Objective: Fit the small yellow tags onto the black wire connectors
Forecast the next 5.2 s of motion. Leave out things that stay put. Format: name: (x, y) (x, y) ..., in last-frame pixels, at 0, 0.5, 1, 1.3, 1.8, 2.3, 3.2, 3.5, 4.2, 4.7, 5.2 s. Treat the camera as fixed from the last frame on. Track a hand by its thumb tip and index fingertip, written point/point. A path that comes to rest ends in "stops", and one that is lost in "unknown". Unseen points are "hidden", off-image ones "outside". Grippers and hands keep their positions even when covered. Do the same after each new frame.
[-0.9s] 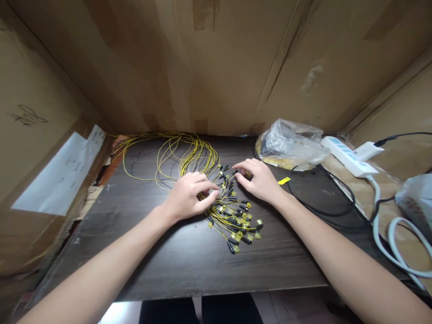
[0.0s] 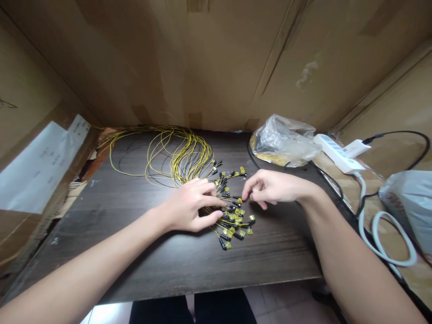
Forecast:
small yellow tag: hidden hidden (231, 192) (225, 184) (234, 172) (226, 169) (213, 177) (213, 178) (213, 178) (214, 180) (214, 183)
black connector on yellow wire: hidden hidden hidden hidden (210, 171) (208, 167) (211, 178) (211, 179) (211, 178) (212, 181) (212, 184)
left hand: (222, 213)/(226, 208) (226, 213)/(230, 200) (224, 202)/(228, 193) (225, 193)/(223, 191) (211, 176)/(213, 166) (208, 174)/(211, 164) (213, 181)/(213, 178) (213, 182)/(214, 179) (211, 180)/(215, 177) (211, 183)/(213, 180) (211, 185)/(214, 181)
right hand: (254, 201)/(243, 203) (245, 203)/(237, 200) (240, 201)/(238, 201) (227, 188)/(227, 187) (237, 171)/(234, 170) (229, 168)/(226, 167) (214, 181)/(214, 178) (213, 181)/(213, 179) (214, 181)/(212, 178) (215, 181)/(214, 183) (215, 182)/(216, 185)

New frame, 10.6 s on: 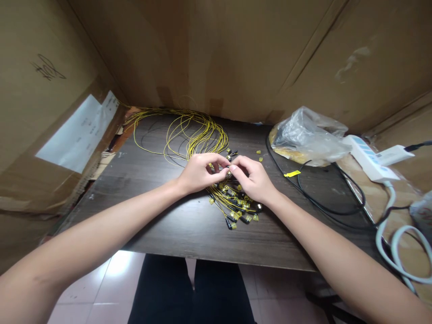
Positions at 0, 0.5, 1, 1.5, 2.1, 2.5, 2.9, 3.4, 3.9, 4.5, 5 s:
right hand: (230, 166)/(234, 175) (231, 165)/(234, 175) (231, 163)/(236, 175) (230, 167)/(233, 170) (230, 166)/(231, 169) (231, 163)/(232, 172) (229, 165)/(229, 166) (229, 163)/(229, 168) stops

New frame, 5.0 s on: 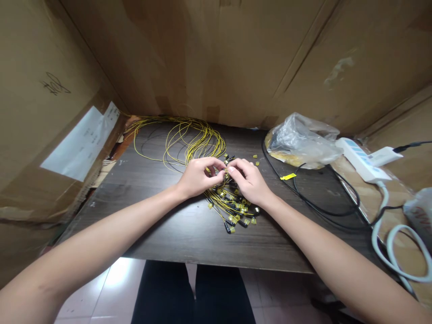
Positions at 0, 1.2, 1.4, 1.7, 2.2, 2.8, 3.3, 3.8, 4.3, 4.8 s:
small yellow tag: (226, 172) (226, 170) (227, 170) (226, 168) (226, 167) (227, 165) stops
black connector on yellow wire: (224, 173) (224, 171) (225, 171) (225, 169) (225, 168) (225, 167) stops
left hand: (223, 173)/(225, 171) (224, 173)/(226, 171) (224, 172)/(227, 170) (225, 170)/(226, 168) (226, 167)/(228, 166) (225, 166)/(227, 164) (226, 164)/(228, 162) stops
right hand: (228, 168)/(229, 175) (228, 169)/(229, 174) (229, 165)/(233, 178) (227, 169)/(229, 173) (227, 163)/(229, 170) (227, 158)/(234, 173) stops

